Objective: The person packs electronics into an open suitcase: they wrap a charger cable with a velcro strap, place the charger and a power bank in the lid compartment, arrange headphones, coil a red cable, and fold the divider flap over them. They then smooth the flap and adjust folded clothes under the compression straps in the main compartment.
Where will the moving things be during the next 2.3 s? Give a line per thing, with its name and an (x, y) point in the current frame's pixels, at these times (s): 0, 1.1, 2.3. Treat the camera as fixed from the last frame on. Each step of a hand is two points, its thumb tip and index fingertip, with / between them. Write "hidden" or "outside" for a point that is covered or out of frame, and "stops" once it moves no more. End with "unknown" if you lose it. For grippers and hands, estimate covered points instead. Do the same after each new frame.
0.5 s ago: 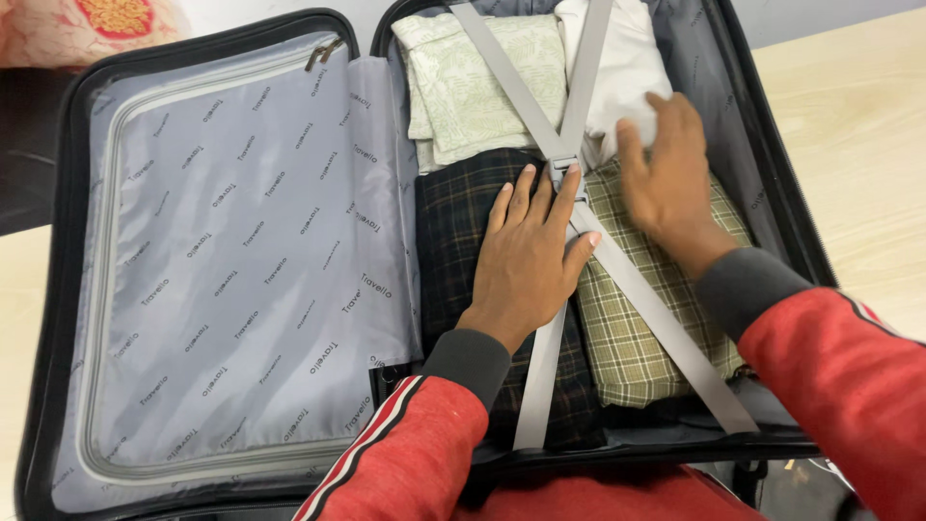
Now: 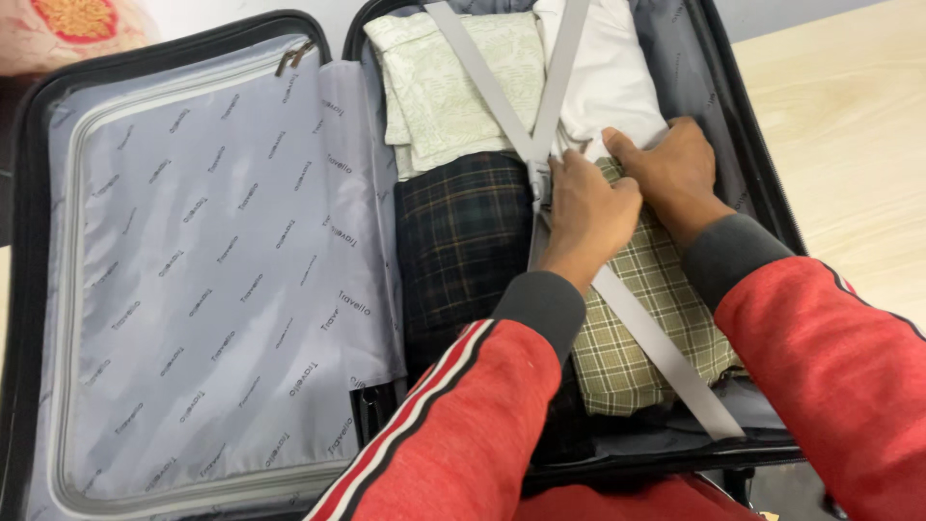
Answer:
folded white garment: (600, 75) (609, 87) (605, 106)
left hand: (629, 178)/(578, 151) (603, 211)/(579, 157) (505, 323)/(439, 257)
right hand: (604, 139)/(673, 130) (602, 179)/(599, 127) (564, 288)/(602, 218)

